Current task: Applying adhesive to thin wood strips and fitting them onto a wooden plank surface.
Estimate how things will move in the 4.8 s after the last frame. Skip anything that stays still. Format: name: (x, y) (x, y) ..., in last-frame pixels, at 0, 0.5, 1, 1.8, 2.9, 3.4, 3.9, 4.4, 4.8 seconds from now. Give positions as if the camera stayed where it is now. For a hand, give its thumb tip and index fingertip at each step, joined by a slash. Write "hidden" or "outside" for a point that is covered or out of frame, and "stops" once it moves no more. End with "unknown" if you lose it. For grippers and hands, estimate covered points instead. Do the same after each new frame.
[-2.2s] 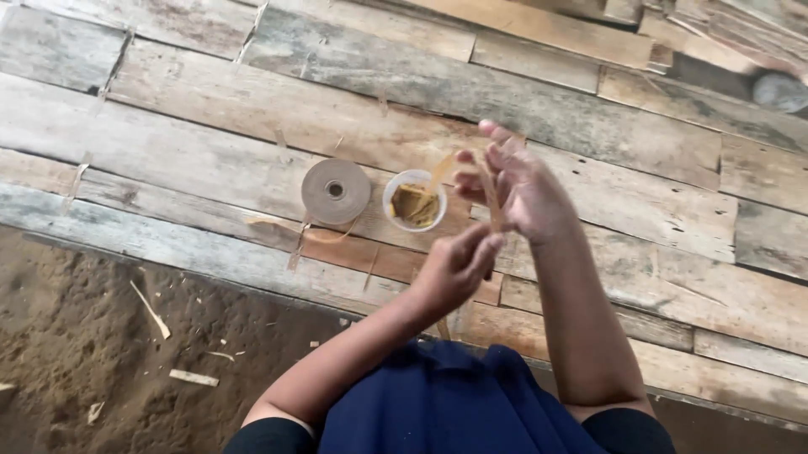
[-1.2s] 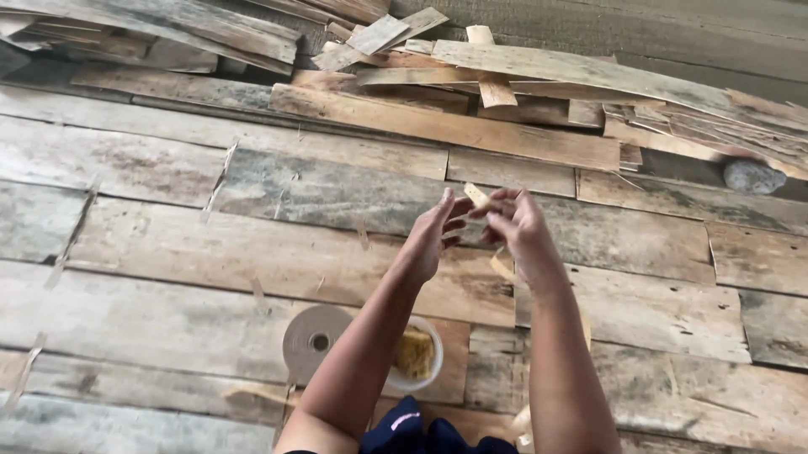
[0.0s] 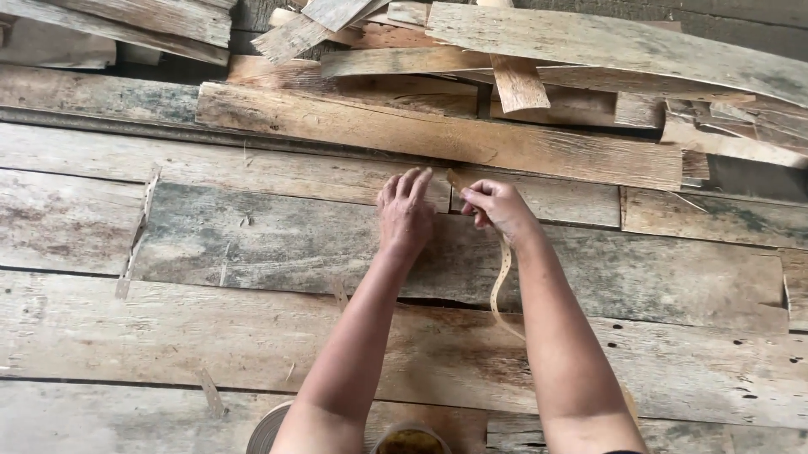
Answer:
perforated brown paper tape strip: (504, 267) (499, 255) (505, 247) (502, 280) (480, 201) (419, 209) (415, 247) (422, 251) (431, 262)
left hand: (431, 209)/(430, 169) (441, 218)/(454, 177) (456, 215)/(459, 180) (453, 214)/(457, 183) (479, 223)/(485, 192) (421, 209)/(421, 212) (422, 206)/(414, 194) stops
right hand: (465, 190)/(465, 196) (462, 191)/(467, 194) (473, 192)/(473, 202) (461, 191)/(468, 197) (506, 142)/(510, 147) (464, 164)/(478, 163) (469, 176)/(480, 176) (467, 202)/(464, 183) (444, 215)/(443, 191)

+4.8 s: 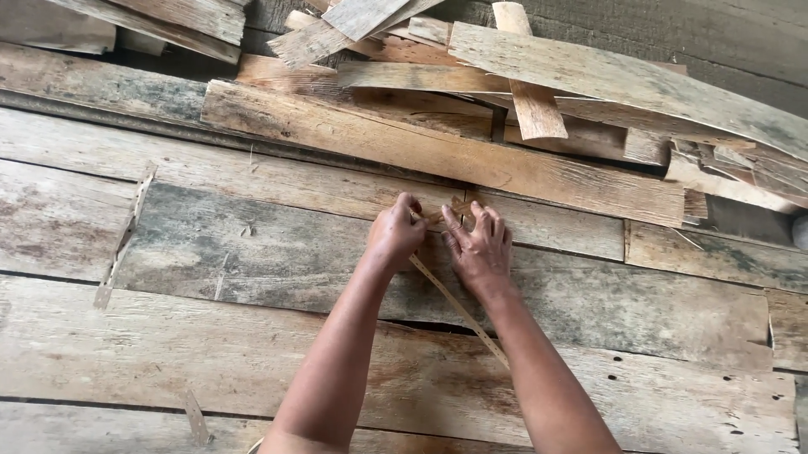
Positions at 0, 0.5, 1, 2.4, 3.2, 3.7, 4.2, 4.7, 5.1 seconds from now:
perforated brown paper tape strip: (432, 280) (434, 318) (452, 297) (474, 314) outside (408, 382) (397, 441) (455, 438) (513, 397)
clear plastic tub with yellow-brown contents: hidden hidden hidden outside outside (406, 386) (408, 395) stops
left hand: (430, 224)/(420, 213) (462, 244)/(467, 234) (417, 228)/(425, 208) (486, 316)/(463, 242) outside (389, 431)/(381, 381) (390, 420)/(389, 395) outside (519, 452)/outside
right hand: (445, 232)/(444, 209) (445, 236)/(436, 210) (473, 155)/(481, 125) (511, 256)/(513, 264) (417, 448)/(414, 421) (474, 295)/(477, 283) (428, 407)/(399, 376) (505, 368)/(511, 330) (521, 358)/(500, 321)

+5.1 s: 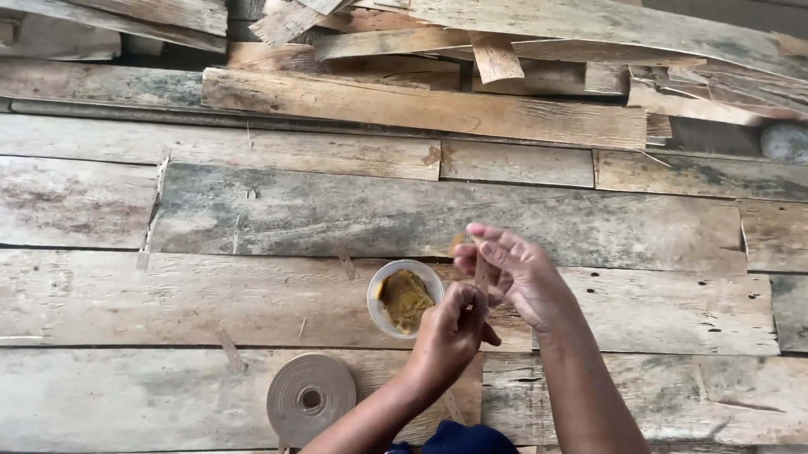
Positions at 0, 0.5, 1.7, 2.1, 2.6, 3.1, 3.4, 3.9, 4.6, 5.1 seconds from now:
perforated brown paper tape strip: (481, 275) (485, 212) (442, 225) (440, 229) (440, 237) (443, 247) (443, 247) (447, 250) (467, 267) (473, 268)
left hand: (485, 311)/(480, 314) (461, 173)/(489, 195) (442, 148)/(436, 144) (430, 146)/(427, 141) (440, 166)/(442, 156) (441, 184)/(445, 164) (440, 196)/(443, 164) (445, 200)/(446, 156) (441, 195)/(446, 154) (447, 202)/(447, 150)
right hand: (486, 245)/(473, 225) (487, 207)/(497, 196) (439, 199)/(441, 202) (444, 201)/(443, 209) (444, 208)/(443, 215) (435, 207)/(437, 213) (438, 204)/(438, 213) (431, 208)/(433, 216) (424, 196)/(422, 203) (441, 158)/(488, 156)

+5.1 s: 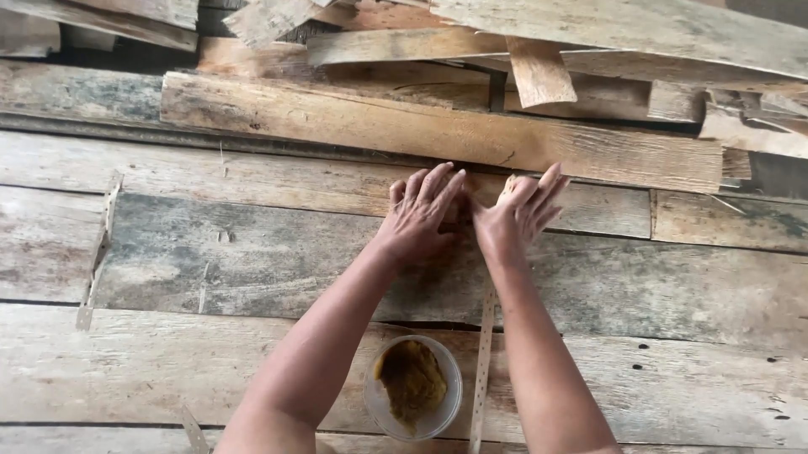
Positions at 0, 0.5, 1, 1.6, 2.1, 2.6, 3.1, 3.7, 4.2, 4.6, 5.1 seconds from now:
perforated brown paper tape strip: (486, 328) (494, 323) (503, 328) (501, 331) (503, 342) (486, 393) (387, 393) outside outside outside (758, 377)
left hand: (457, 239)/(460, 175) (456, 239)/(456, 187) (463, 241)/(456, 199) (462, 246)/(454, 202) (444, 208)/(455, 182) (467, 441)/(469, 453) (379, 411)/(389, 439) outside outside outside (598, 311)/(630, 288)
right hand: (453, 187)/(511, 186) (476, 171)/(506, 177) (479, 194)/(477, 192) (463, 208)/(485, 190) (483, 235)/(494, 230) (565, 288)/(567, 299) (422, 419)/(376, 378) (425, 397)/(382, 355) outside/(473, 401) outside outside

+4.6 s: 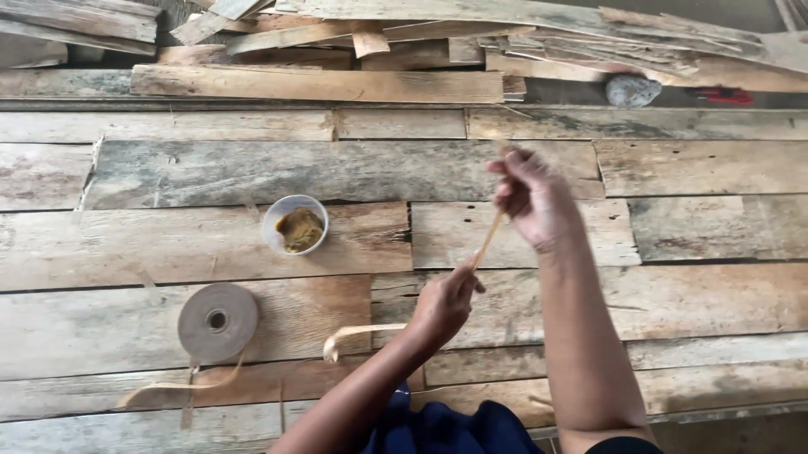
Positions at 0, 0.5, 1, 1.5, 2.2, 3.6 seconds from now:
perforated brown paper tape strip: (480, 252) (526, 185) (511, 212) (503, 212) (498, 213) (490, 192)
left hand: (476, 279)/(491, 267) (475, 201)/(490, 181) (450, 154)/(450, 140) (451, 161)/(451, 140) (457, 157)/(461, 129) (465, 141)/(465, 116)
right hand: (515, 152)/(515, 152) (567, 89)/(572, 90) (481, 130)/(480, 134) (465, 129)/(466, 136) (468, 142)/(470, 145) (495, 107)/(492, 102)

